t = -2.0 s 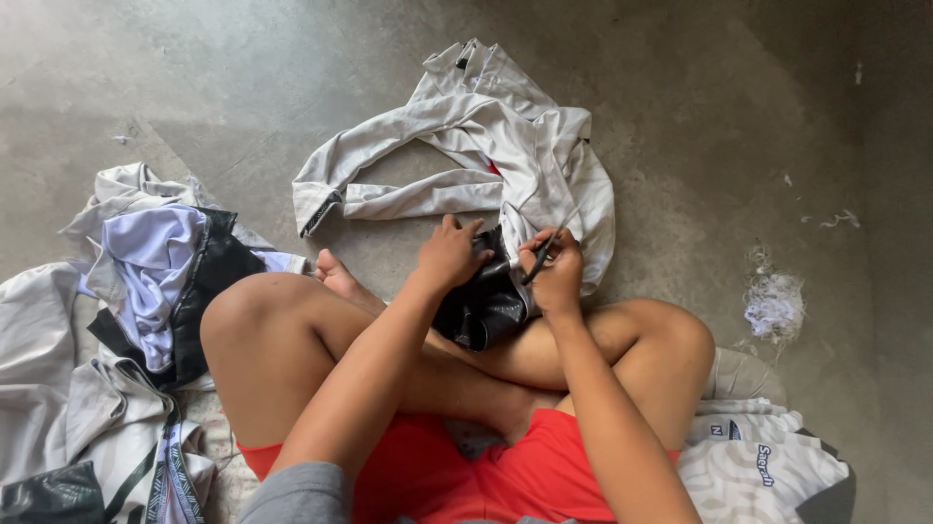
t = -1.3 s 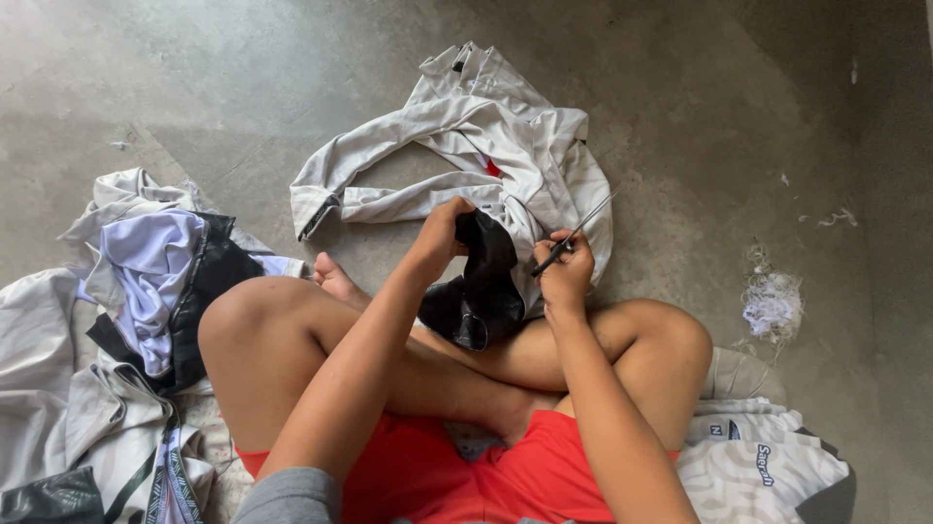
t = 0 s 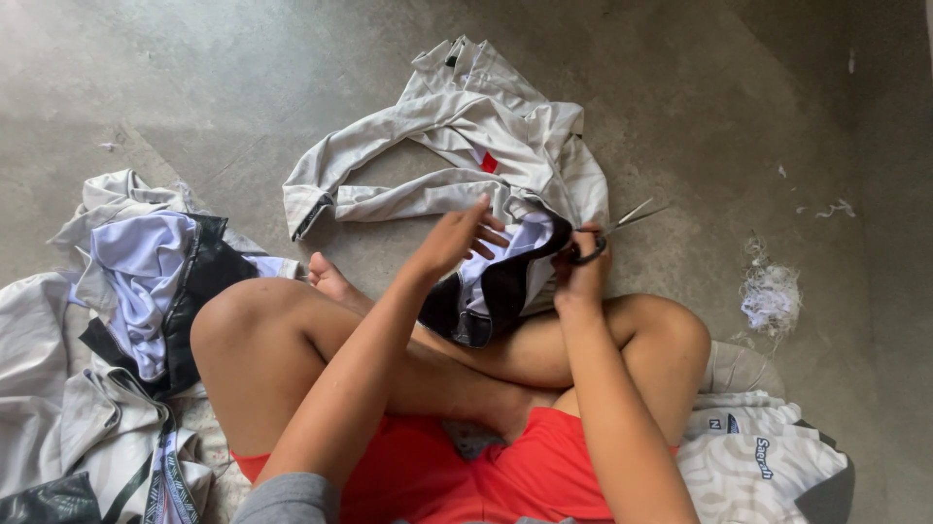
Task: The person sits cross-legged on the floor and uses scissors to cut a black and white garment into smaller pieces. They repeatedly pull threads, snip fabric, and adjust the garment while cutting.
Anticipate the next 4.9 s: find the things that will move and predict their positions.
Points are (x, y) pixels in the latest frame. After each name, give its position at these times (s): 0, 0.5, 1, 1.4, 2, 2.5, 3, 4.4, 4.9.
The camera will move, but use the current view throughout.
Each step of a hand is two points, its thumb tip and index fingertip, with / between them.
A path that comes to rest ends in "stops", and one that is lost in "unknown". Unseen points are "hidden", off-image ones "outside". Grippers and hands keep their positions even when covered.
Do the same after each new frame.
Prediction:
black-handled scissors: (608, 231) (560, 247) (661, 251) (612, 229) (597, 240) (606, 235) (610, 233) (534, 275) (540, 271)
left hand: (487, 196)/(502, 231) (545, 294)/(551, 277) (493, 245)/(497, 216) (505, 240)/(511, 230) (522, 266)/(538, 221) (542, 253)/(540, 233) (532, 232)/(534, 229) (513, 211)/(516, 214) (519, 221)/(524, 221)
right hand: (572, 227)/(583, 229) (519, 245)/(563, 238) (636, 227)/(652, 244) (575, 222)/(617, 224) (556, 255)/(599, 235) (563, 251)/(568, 238) (563, 241)/(578, 227) (512, 294)/(517, 303) (516, 285)/(519, 293)

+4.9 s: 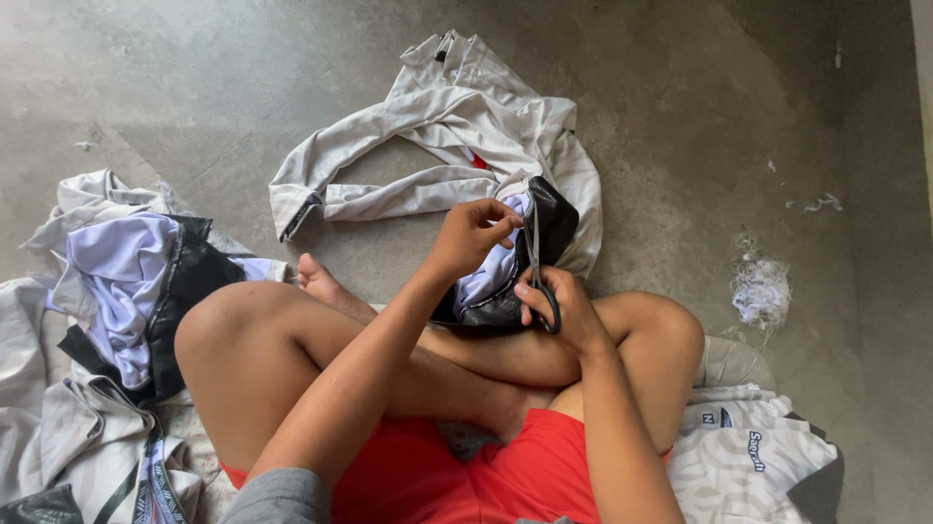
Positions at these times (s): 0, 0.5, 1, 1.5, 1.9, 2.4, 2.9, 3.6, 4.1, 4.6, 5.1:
black-handled scissors: (536, 271) (569, 260) (585, 249) (571, 246) (580, 245) (528, 275) (527, 275) (533, 266) (590, 238) (577, 226) (542, 218)
left hand: (515, 220)/(520, 220) (517, 221)/(522, 221) (510, 230)/(514, 221) (534, 252)/(532, 241) (526, 236)/(525, 239) (509, 209)/(511, 220) (507, 204)/(509, 211) (517, 214)/(515, 221) (454, 196)/(459, 192) (486, 238)/(493, 210) (495, 221)/(498, 219)
right hand: (513, 285)/(516, 293) (545, 252)/(539, 259) (553, 246)/(578, 237) (543, 248)/(564, 238) (545, 246)/(569, 236) (504, 292)/(503, 288) (508, 303)/(512, 302) (511, 290)/(512, 285) (552, 238)/(559, 231) (548, 239)/(584, 220) (519, 230)/(535, 218)

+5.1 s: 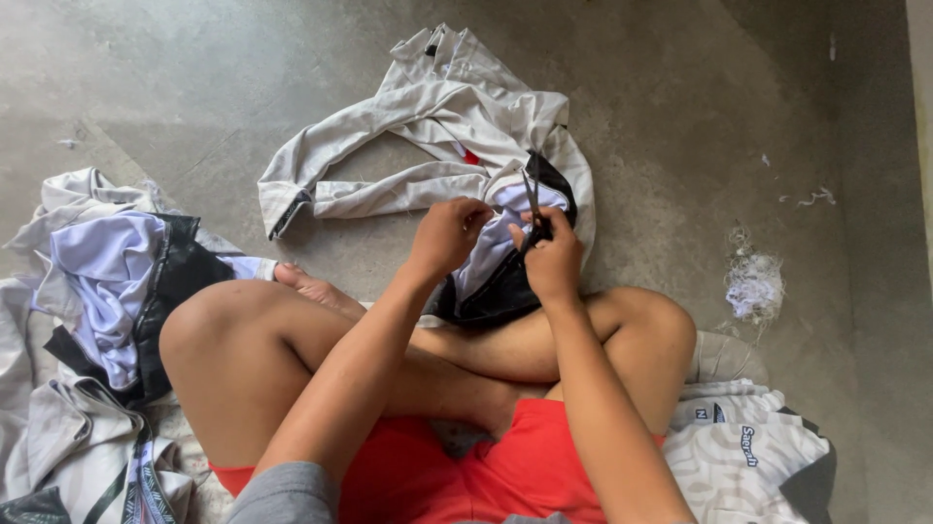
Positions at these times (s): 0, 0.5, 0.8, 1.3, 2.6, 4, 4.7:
black-handled scissors: (535, 213) (527, 214) (539, 217) (557, 225) (535, 219) (548, 225) (515, 266)
left hand: (487, 216)/(490, 214) (491, 212)/(493, 218) (467, 211)/(468, 219) (491, 232)/(487, 219) (488, 223)/(488, 225) (499, 227)/(500, 231) (494, 218)/(493, 223)
right hand: (512, 225)/(528, 213) (499, 224)/(520, 209) (516, 233)/(528, 218) (535, 236)/(549, 219) (506, 237)/(523, 227) (516, 231)/(534, 226) (498, 281)/(497, 297)

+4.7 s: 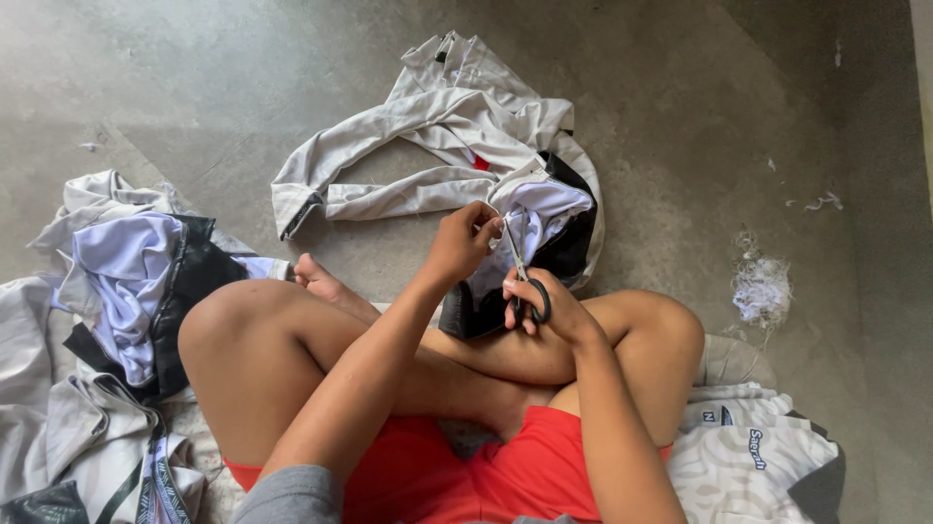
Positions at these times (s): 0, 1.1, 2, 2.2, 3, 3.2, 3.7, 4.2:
black-handled scissors: (520, 269) (548, 224) (580, 232) (586, 231) (590, 230) (589, 231) (582, 230) (529, 257)
left hand: (500, 222)/(499, 226) (500, 225)/(499, 233) (498, 227)/(497, 229) (500, 227)/(495, 229) (383, 225)/(374, 221) (391, 208)/(393, 205) (525, 246)/(531, 233) (488, 205)/(490, 206)
right hand: (504, 284)/(503, 299) (513, 234)/(531, 226) (543, 242)/(559, 228) (550, 244)/(564, 230) (552, 242)/(568, 228) (551, 241)/(567, 228) (539, 238)/(558, 229) (509, 259)/(500, 263)

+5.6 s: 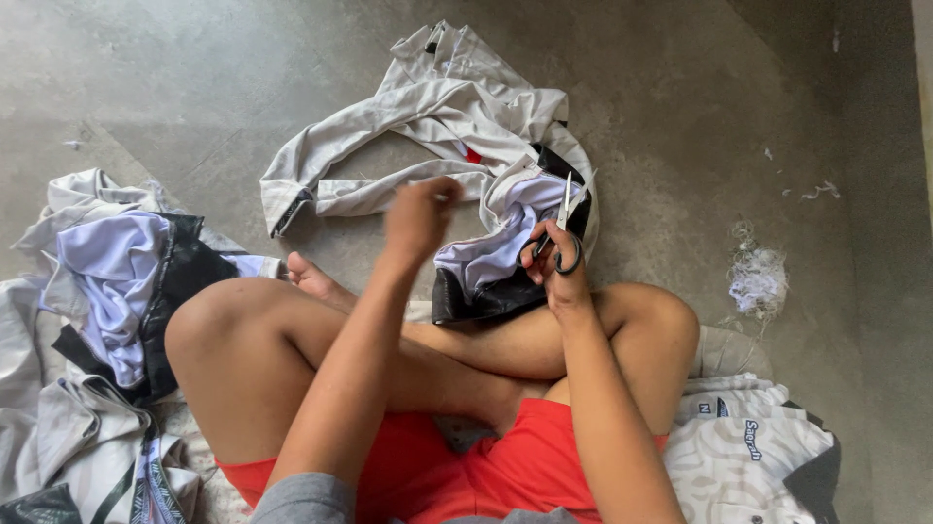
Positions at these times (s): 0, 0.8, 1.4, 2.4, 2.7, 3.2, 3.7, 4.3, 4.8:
black-handled scissors: (561, 227) (562, 228) (556, 225) hidden hidden (499, 268) stops
left hand: (446, 216)/(459, 197) (397, 213)/(405, 189) (379, 220)/(385, 221) (366, 225)/(353, 219) (364, 195)/(348, 196) (349, 181)/(347, 181) (373, 234)/(364, 225) (376, 217)/(371, 219) (373, 213)/(367, 212)
right hand: (549, 221)/(532, 233) (551, 224)/(534, 233) (542, 222)/(529, 230) (426, 226)/(414, 192) (439, 157)/(436, 142) (363, 281)/(364, 231) (405, 248)/(404, 244) (404, 254)/(398, 241) (400, 259)/(406, 256)

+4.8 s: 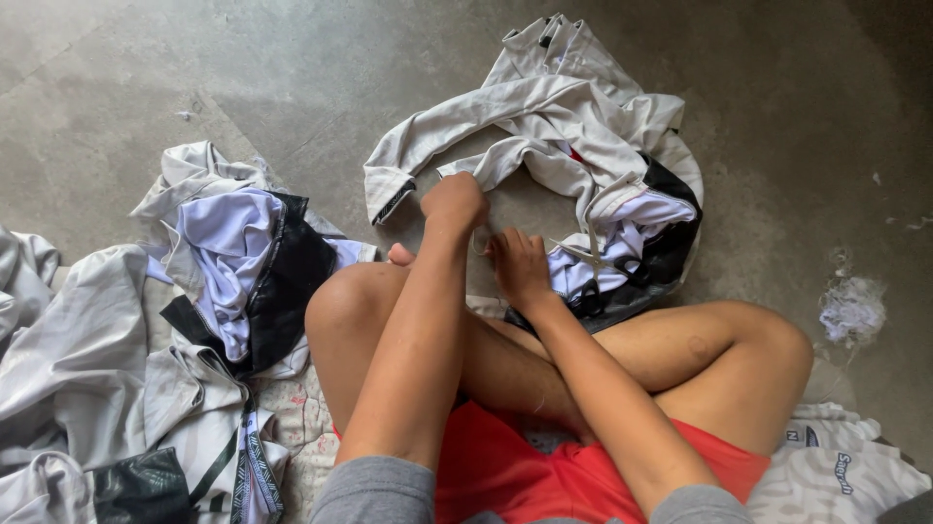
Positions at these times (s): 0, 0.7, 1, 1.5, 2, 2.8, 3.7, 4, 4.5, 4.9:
left hand: (474, 206)/(465, 204) (530, 250)/(536, 230) (534, 233)/(535, 222) (525, 224)/(531, 212) (522, 234)/(531, 219) (521, 204)/(516, 203) (522, 217)/(514, 221) stops
right hand: (487, 253)/(496, 251) (531, 232)/(533, 237) (543, 230)/(532, 226) (505, 246)/(526, 222) (521, 236)/(531, 223) (537, 227)/(533, 230) (525, 234)/(528, 229) (530, 234)/(529, 237) (537, 227)/(535, 238) (525, 235)/(530, 236)

